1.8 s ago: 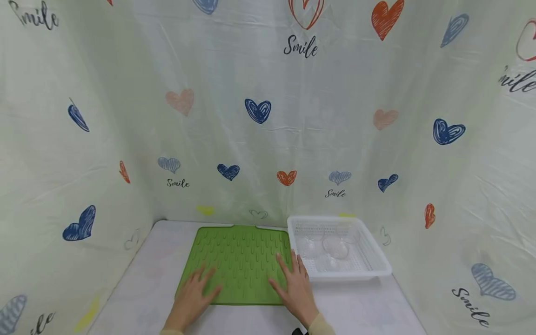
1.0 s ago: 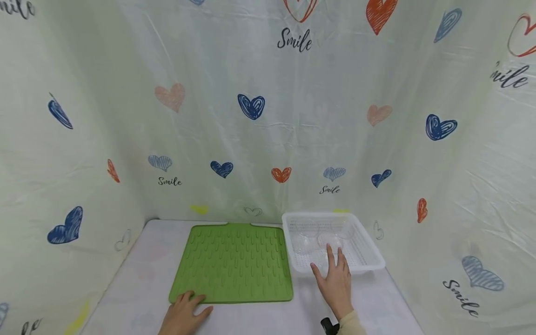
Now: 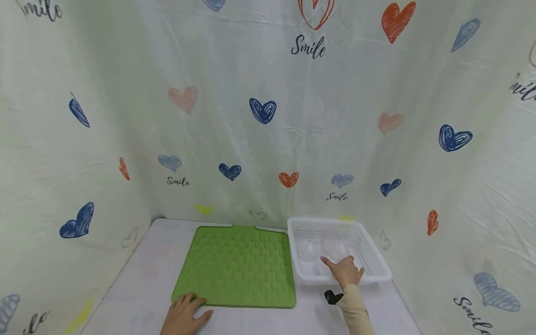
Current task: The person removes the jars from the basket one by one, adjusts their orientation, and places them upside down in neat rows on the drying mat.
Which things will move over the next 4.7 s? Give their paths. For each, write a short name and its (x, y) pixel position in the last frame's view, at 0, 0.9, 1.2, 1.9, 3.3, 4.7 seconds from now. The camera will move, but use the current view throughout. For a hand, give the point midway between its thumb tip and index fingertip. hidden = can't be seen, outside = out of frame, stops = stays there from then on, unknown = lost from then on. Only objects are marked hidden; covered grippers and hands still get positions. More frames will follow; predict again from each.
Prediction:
clear plastic jar: (335, 255) (334, 250) (335, 247) (324, 243) (274, 259) (264, 264)
left hand: (204, 312) (204, 313) (205, 313) (204, 313) (204, 287) (254, 263)
right hand: (335, 263) (333, 256) (335, 252) (324, 245) (267, 263) (259, 270)

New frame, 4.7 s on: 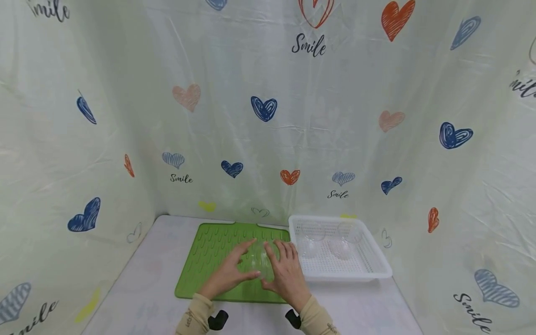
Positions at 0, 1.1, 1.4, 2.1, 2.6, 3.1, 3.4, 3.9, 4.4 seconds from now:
clear plastic jar: (265, 259) (264, 258) (265, 256) (267, 257) (263, 261) (263, 261) (258, 251) (228, 236) (210, 233)
left hand: (255, 259) (255, 259) (250, 258) (248, 257) (247, 261) (217, 279) (199, 304) stops
right hand: (260, 265) (258, 267) (269, 256) (296, 242) (279, 254) (278, 254) (272, 245) (229, 231) (205, 234)

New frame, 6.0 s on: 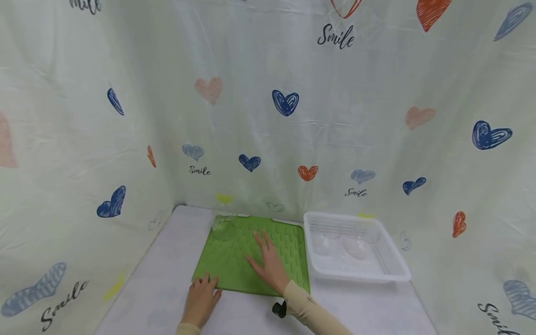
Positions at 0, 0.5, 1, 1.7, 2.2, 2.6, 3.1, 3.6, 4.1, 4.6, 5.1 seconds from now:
clear plastic jar: (326, 240) (326, 240) (326, 240) (326, 240) (326, 240) (326, 240) (327, 239) (325, 237) (323, 233) (322, 229) (314, 229)
right hand: (248, 247) (284, 248) (324, 245) (336, 240) (334, 237) (331, 239) (328, 240) (325, 237) (323, 235) (323, 231) (314, 231)

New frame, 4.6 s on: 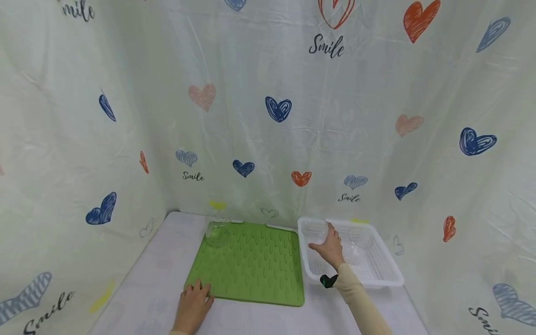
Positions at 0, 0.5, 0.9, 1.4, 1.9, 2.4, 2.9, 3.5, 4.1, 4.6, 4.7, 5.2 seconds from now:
clear plastic jar: (316, 234) (307, 234) (301, 238) (294, 241) (288, 244) (284, 245) (281, 244) (282, 244) (282, 244) (280, 242) (279, 241) (267, 234)
right hand: (317, 236) (308, 236) (301, 237) (293, 240) (288, 248) (285, 250) (303, 227) (305, 234) (298, 237) (294, 233) (293, 232) (273, 226)

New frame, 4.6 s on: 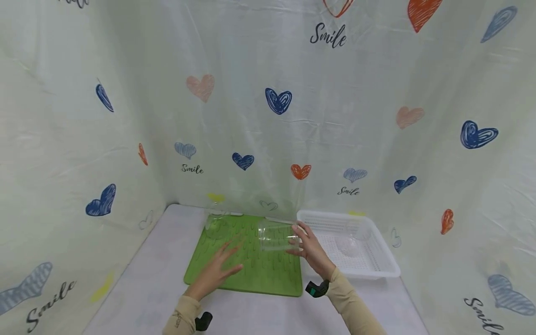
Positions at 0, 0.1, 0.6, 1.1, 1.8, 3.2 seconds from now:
clear plastic jar: (279, 235) (278, 234) (266, 228) (254, 227) (249, 227) (249, 228)
left hand: (237, 258) (228, 266) (215, 289) (216, 288) (216, 285) (214, 284)
right hand: (293, 226) (292, 225) (273, 219) (251, 222) (245, 224) (293, 233)

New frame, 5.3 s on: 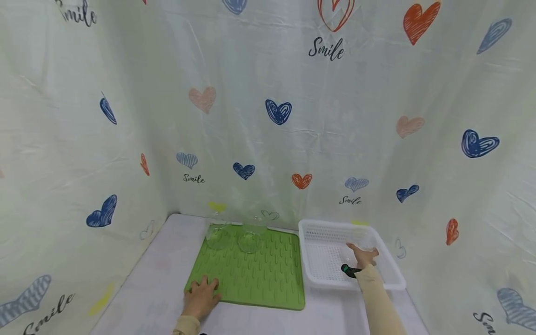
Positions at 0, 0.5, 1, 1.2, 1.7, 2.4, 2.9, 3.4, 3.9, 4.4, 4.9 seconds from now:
clear plastic jar: hidden hidden (358, 248) (354, 246) (345, 241) (325, 240) (314, 241) (307, 245) (294, 249) (288, 252) (286, 254)
left hand: (215, 296) (216, 297) (216, 297) (216, 297) (216, 297) (217, 294) (216, 287) (231, 244) (274, 243) (280, 248) (278, 249)

